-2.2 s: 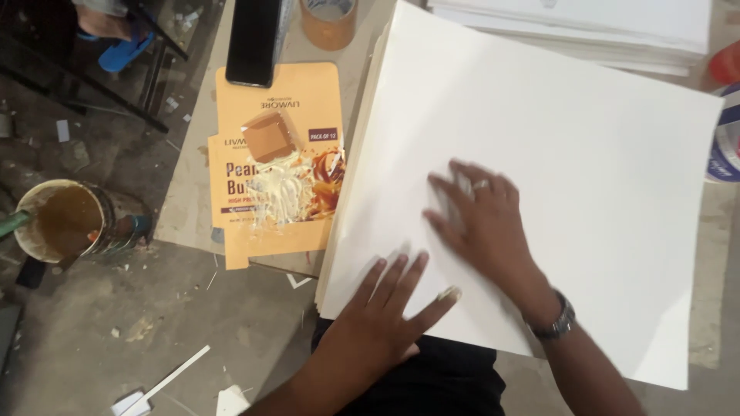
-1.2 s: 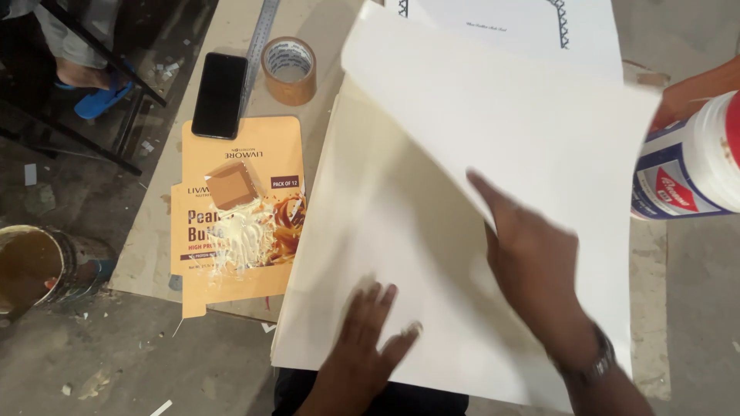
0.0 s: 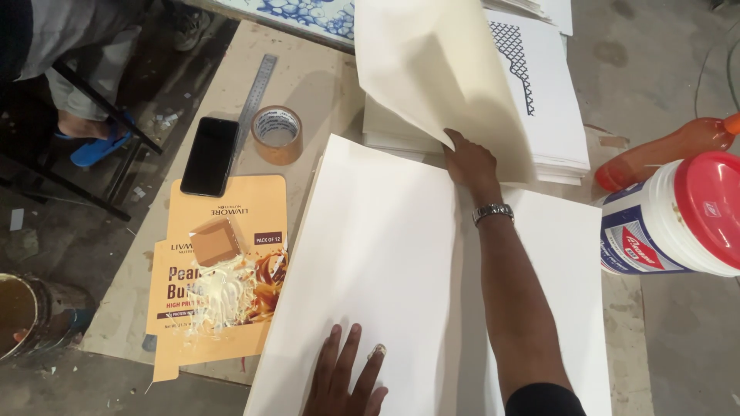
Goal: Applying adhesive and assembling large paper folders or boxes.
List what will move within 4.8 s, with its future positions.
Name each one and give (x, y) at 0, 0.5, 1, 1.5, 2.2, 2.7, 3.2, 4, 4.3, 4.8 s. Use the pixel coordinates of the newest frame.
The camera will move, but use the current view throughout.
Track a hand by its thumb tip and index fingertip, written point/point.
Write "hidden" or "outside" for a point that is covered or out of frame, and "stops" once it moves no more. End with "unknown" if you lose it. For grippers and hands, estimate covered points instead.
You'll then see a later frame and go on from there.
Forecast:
large white printed paper sheet: (439, 69) (417, 76) (420, 71) hidden hidden hidden hidden hidden hidden hidden
left hand: (386, 392)/(379, 349) (386, 385)/(374, 335) (387, 384)/(376, 334) (385, 387)/(380, 336) (390, 382)/(371, 328) (229, 336)/(207, 309) (238, 315)/(218, 291) (200, 353)/(205, 326) (220, 300)/(245, 268) (319, 162)/(329, 144)
right hand: (445, 145)/(449, 129) (447, 155)/(448, 138) (453, 157)/(452, 138) (441, 158)/(435, 152) (365, 283)/(365, 252) (362, 284)/(362, 253) (363, 284)/(363, 252) (364, 280)/(364, 249) (362, 285)/(367, 248) (361, 289)/(367, 250)

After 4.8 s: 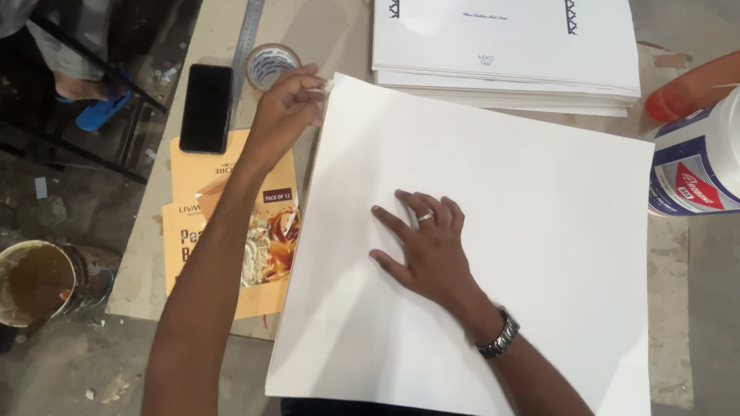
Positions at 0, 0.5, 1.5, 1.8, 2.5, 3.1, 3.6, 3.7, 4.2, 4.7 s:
left hand: (317, 108)/(327, 84) (328, 93)/(336, 77) (324, 93)/(334, 82) (315, 104)/(324, 101) (317, 124)/(330, 116) (293, 263)/(306, 257) (269, 408)/(278, 410) (259, 410)/(267, 414) outside/(269, 409) (255, 406)/(282, 394)
right hand: (374, 253)/(378, 211) (377, 255)/(381, 211) (378, 256)/(381, 213) (378, 257)/(381, 213) (378, 257)/(383, 213) (380, 253)/(386, 212) (383, 254)/(386, 217) stops

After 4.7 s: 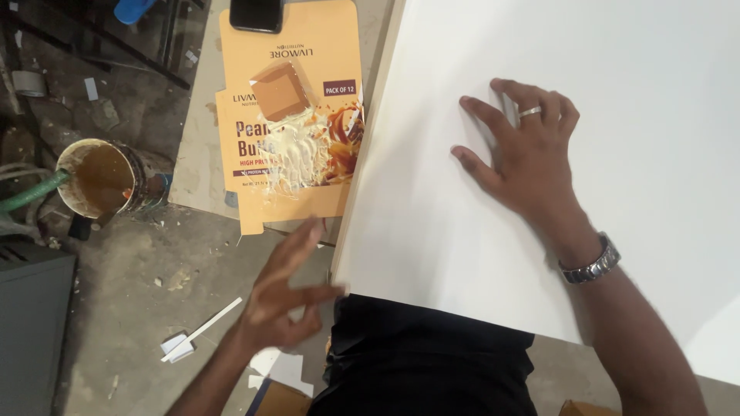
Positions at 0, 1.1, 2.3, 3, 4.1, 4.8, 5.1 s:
left hand: (314, 300)/(342, 290) outside (365, 19)/(401, 11) (355, 226)/(366, 218) outside outside (356, 101)/(381, 89)

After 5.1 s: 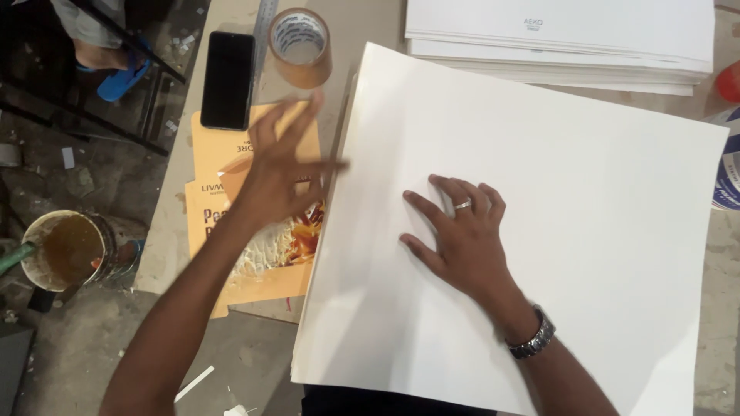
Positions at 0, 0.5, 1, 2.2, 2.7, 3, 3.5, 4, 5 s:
large white printed paper sheet: (515, 231) (515, 231) (515, 231) (603, 158) (521, 204) (715, 25) outside outside outside
left hand: (319, 181)/(341, 171) outside/(292, 405) (227, 409)/(187, 377) (402, 362)/(361, 313) (331, 366)/(271, 354) (335, 336)/(259, 321) (304, 327)/(330, 304) (304, 325)/(327, 301) (313, 320)/(336, 303)
right hand: (405, 238)/(410, 197) (412, 243)/(415, 204) (361, 394)/(361, 301) (555, 235)/(562, 233) (527, 170)/(535, 145) (604, 30)/(595, 30) (505, 26)/outside (497, 36)/(550, 22) (483, 44)/(503, 12)

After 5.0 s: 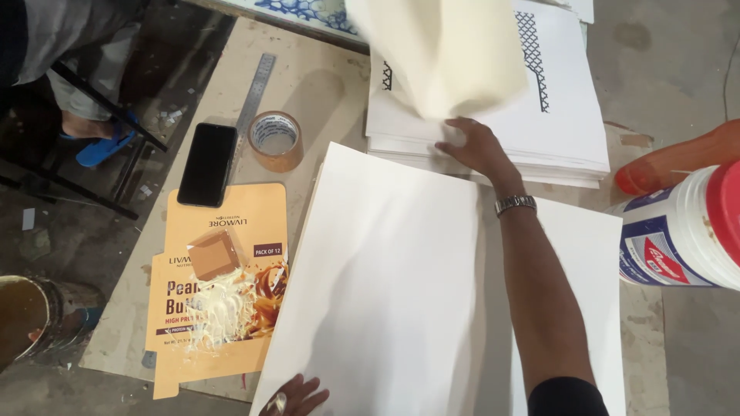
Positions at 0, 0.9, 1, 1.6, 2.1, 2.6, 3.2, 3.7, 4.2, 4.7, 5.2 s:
left hand: (276, 394)/(300, 376) outside/(302, 391) outside/(302, 389) (249, 308)/(233, 281) (236, 321)/(227, 302) (238, 261)/(262, 235) (331, 150)/(339, 130) (326, 153)/(335, 142) (327, 144)/(340, 130) (315, 178)/(329, 169) (287, 280)/(304, 272)
right hand: (435, 147)/(449, 125) (369, 247)/(377, 217) (369, 246)/(377, 219) (349, 278)/(367, 238) (346, 277)/(357, 241) (346, 280)/(357, 241) (348, 286)/(357, 245) (349, 286)/(359, 245) (350, 287)/(361, 244) (375, 266)/(382, 232) (375, 266)/(374, 245)

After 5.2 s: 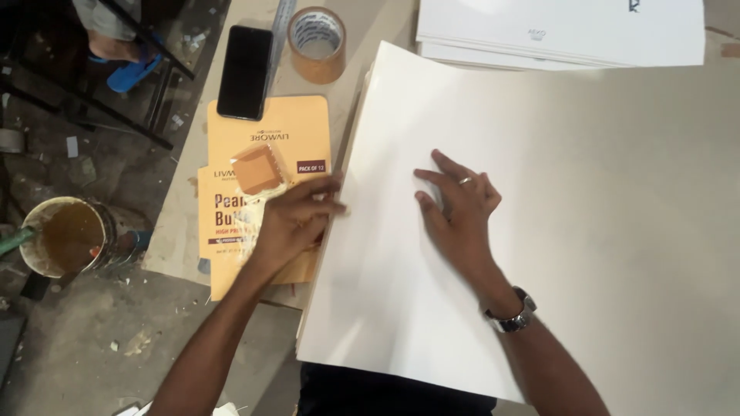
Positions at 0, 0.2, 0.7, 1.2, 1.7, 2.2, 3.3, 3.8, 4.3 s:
left hand: (324, 213)/(341, 205) (312, 278)/(325, 269) (287, 367)/(298, 365) (299, 364)/(295, 367) (278, 366)/(299, 356) (327, 150)/(352, 120) (344, 77)/(369, 78) (331, 188)/(351, 196) (289, 354)/(311, 356)
right hand: (418, 200)/(417, 177) (418, 200)/(417, 179) (419, 200)/(422, 180) (420, 200)/(425, 180) (416, 201)/(426, 178) (497, 165)/(499, 135) (532, 160)/(496, 148) (427, 204)/(436, 170) (427, 201)/(425, 182)

